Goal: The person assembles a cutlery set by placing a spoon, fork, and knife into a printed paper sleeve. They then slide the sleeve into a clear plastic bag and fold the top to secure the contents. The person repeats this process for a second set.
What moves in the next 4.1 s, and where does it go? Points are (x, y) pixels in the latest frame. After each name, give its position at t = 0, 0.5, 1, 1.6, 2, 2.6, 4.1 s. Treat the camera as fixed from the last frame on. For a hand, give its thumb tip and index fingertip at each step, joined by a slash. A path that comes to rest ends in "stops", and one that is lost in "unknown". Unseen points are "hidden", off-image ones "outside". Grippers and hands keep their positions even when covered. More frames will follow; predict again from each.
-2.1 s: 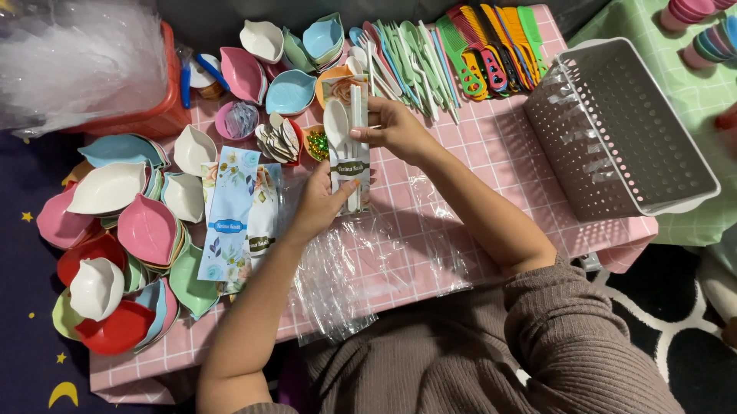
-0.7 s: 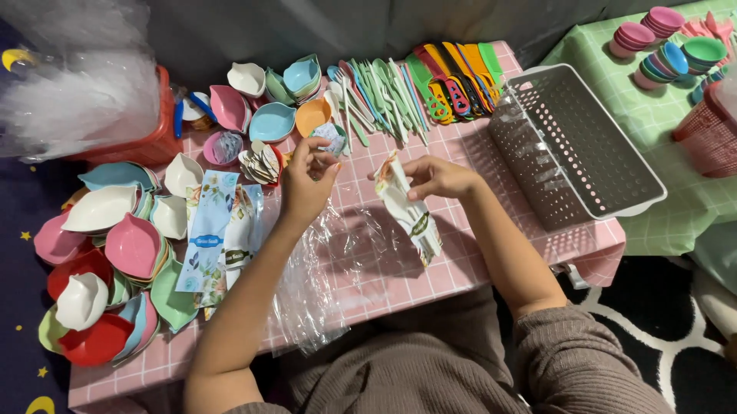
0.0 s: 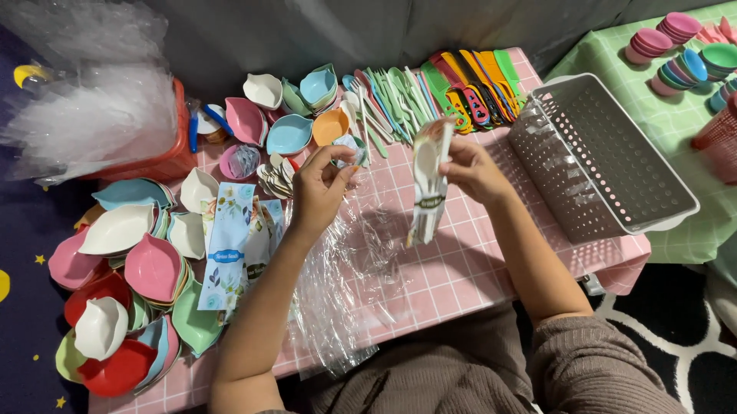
white cutlery set in floral paper sleeve: (430, 182) (406, 83) (407, 87) (407, 89) (398, 96) (397, 98) (394, 101)
left hand: (354, 166)/(353, 156) (362, 186)/(356, 180) (357, 177)/(352, 173) (362, 179)/(352, 180) (360, 180)/(347, 161) (354, 176)/(334, 147) (353, 177)/(355, 168)
right hand: (435, 168)/(427, 145) (434, 61)/(436, 36) (428, 67)/(429, 43) (426, 69)/(423, 48) (412, 78)/(410, 51) (409, 80)/(406, 52) (394, 94)/(401, 55)

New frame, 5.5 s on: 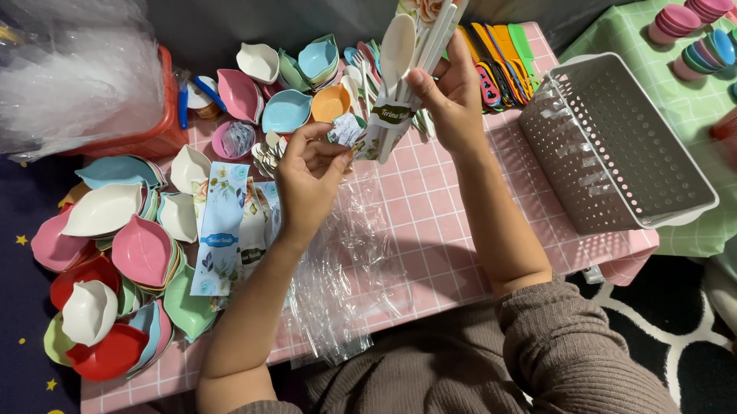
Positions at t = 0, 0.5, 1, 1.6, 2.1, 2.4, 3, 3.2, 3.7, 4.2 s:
white cutlery set in floral paper sleeve: (408, 78) (412, 71) (391, 67) (392, 59) (398, 61) (399, 58) (404, 56) (397, 59) (383, 69) (373, 75)
left hand: (349, 156)/(334, 131) (359, 161)/(340, 133) (356, 159)/(349, 137) (353, 161)/(345, 134) (349, 153)/(337, 135) (364, 164)/(347, 133) (354, 154)/(339, 134) (354, 156)/(336, 132) (353, 155)/(349, 145) (350, 162)/(348, 164)
right hand: (411, 70)/(423, 24) (414, 65)/(427, 21) (386, 107)/(382, 49) (380, 112)/(392, 44) (380, 112)/(389, 59) (384, 100)/(396, 57) (385, 105)/(406, 42) (379, 110)/(391, 60) (364, 116)/(379, 69) (356, 122)/(368, 80)

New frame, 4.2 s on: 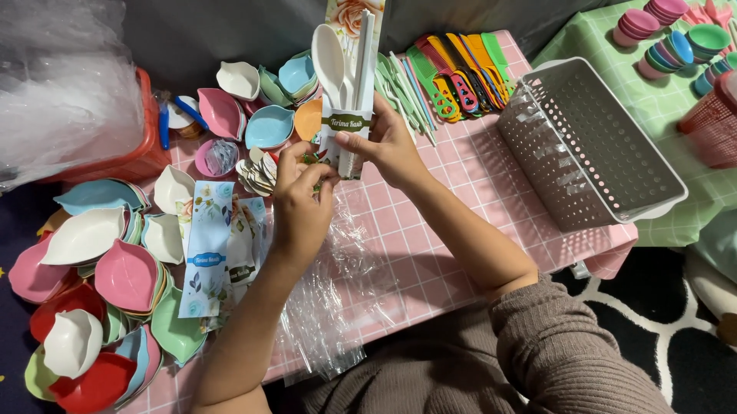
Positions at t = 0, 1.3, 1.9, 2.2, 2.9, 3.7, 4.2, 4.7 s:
white cutlery set in floral paper sleeve: (350, 90) (337, 92) (351, 94) (339, 103) (339, 129) (328, 153) (334, 160) (335, 159)
clear plastic bag: (343, 223) (336, 222) stops
left hand: (332, 175)/(331, 177) (332, 164)/(316, 159) (345, 172)/(336, 160) (345, 173)/(336, 160) (344, 175)/(336, 165) (339, 168)/(329, 160) (346, 171)/(336, 163) (344, 168)/(338, 157)
right hand: (337, 136)/(346, 95) (323, 147)/(332, 108) (330, 147)/(341, 115) (322, 159)/(330, 119) (344, 114)/(337, 83) (335, 157)/(326, 124) (340, 145)/(338, 108) (338, 144)/(338, 103)

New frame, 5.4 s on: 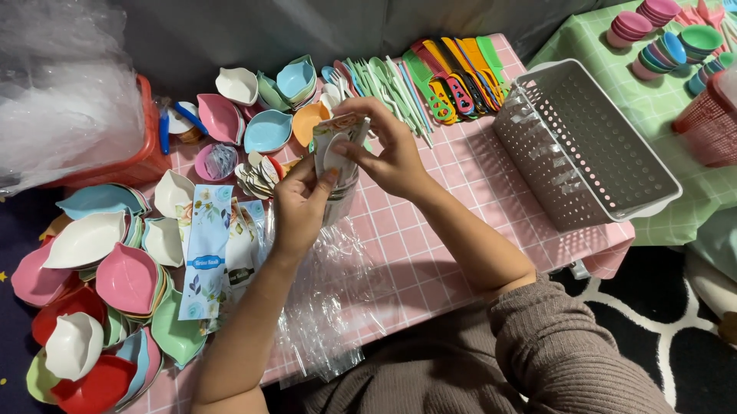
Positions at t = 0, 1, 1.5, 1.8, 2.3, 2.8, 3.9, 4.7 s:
white cutlery set in floral paper sleeve: (337, 170) (339, 186) (336, 186) (336, 187) (333, 197) (333, 204) (330, 206) (327, 201)
left hand: (335, 172)/(336, 154) (364, 181)/(353, 179) (347, 176)/(343, 172) (347, 174)/(345, 169) (340, 169)/(334, 160) (346, 173)/(338, 147) (327, 171)/(321, 141) (321, 158)/(312, 138)
right hand: (335, 146)/(336, 111) (337, 137)/(336, 115) (339, 138)/(331, 104) (343, 135)/(324, 106) (339, 149)/(318, 130) (339, 140)/(328, 141) (340, 158)/(316, 156) (324, 158)/(319, 143)

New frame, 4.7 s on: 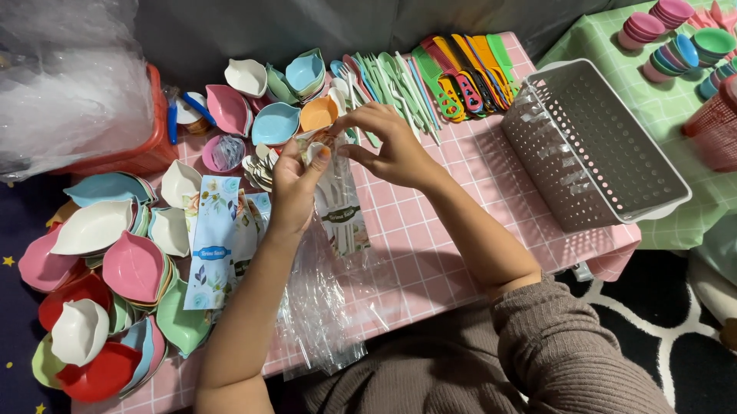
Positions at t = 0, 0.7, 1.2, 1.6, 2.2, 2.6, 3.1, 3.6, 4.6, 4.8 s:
white cutlery set in floral paper sleeve: (335, 193) (343, 189) (329, 205) (333, 209) (340, 212) (338, 213) (341, 214) (343, 219) (343, 188) (340, 184)
clear plastic bag: (340, 212) (348, 204) (331, 218) (336, 221) (342, 222) (339, 221) (342, 219) (344, 222) (343, 190) (341, 187)
left hand: (330, 151)/(321, 130) (340, 176)/(336, 158) (323, 183)/(318, 163) (331, 187)/(330, 173) (335, 190)/(337, 170) (335, 191)/(339, 182) (337, 193)/(339, 174) (339, 195)/(339, 174) (335, 138)/(337, 110) (333, 138)/(329, 105)
right hand: (334, 150)/(330, 135) (344, 140)/(345, 137) (333, 162)/(334, 158) (332, 175)/(320, 161) (331, 162)/(337, 162) (332, 161)/(335, 167) (343, 150)/(336, 153) (342, 159)/(339, 159) (334, 113)/(337, 115) (330, 117)/(331, 118)

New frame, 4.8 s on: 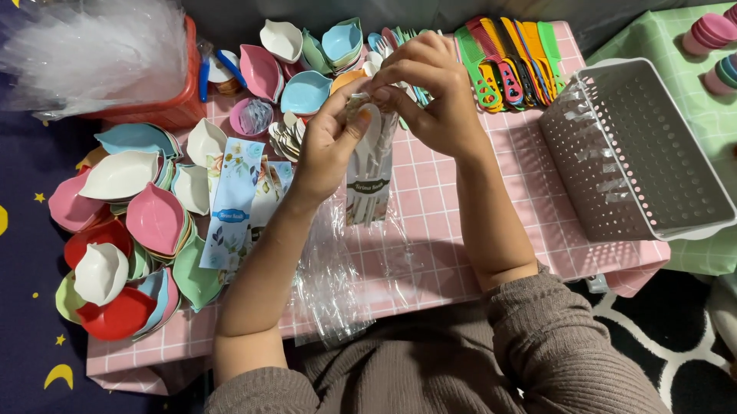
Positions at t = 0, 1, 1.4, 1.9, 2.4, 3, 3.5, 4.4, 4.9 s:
white cutlery set in floral paper sleeve: (370, 161) (375, 165) (375, 167) (372, 173) (373, 172) (374, 156) (377, 152) (380, 135) (368, 156)
clear plastic bag: (370, 163) (375, 167) (375, 168) (372, 173) (373, 172) (374, 156) (377, 152) (380, 135) (368, 156)
left hand: (369, 111)/(368, 77) (378, 119)/(389, 102) (373, 121)/(379, 94) (368, 115)/(377, 88) (376, 123)/(369, 152) (364, 113)/(365, 105) (346, 105)/(333, 96) (380, 124)/(384, 107) (373, 124)/(380, 101)
right hand: (370, 88)/(370, 90) (388, 83)/(404, 86) (368, 106)/(392, 74) (372, 93)/(377, 82) (385, 83)/(412, 47) (372, 97)/(382, 101) (358, 104)/(364, 108) (398, 51)/(400, 62) (390, 76)/(405, 29)

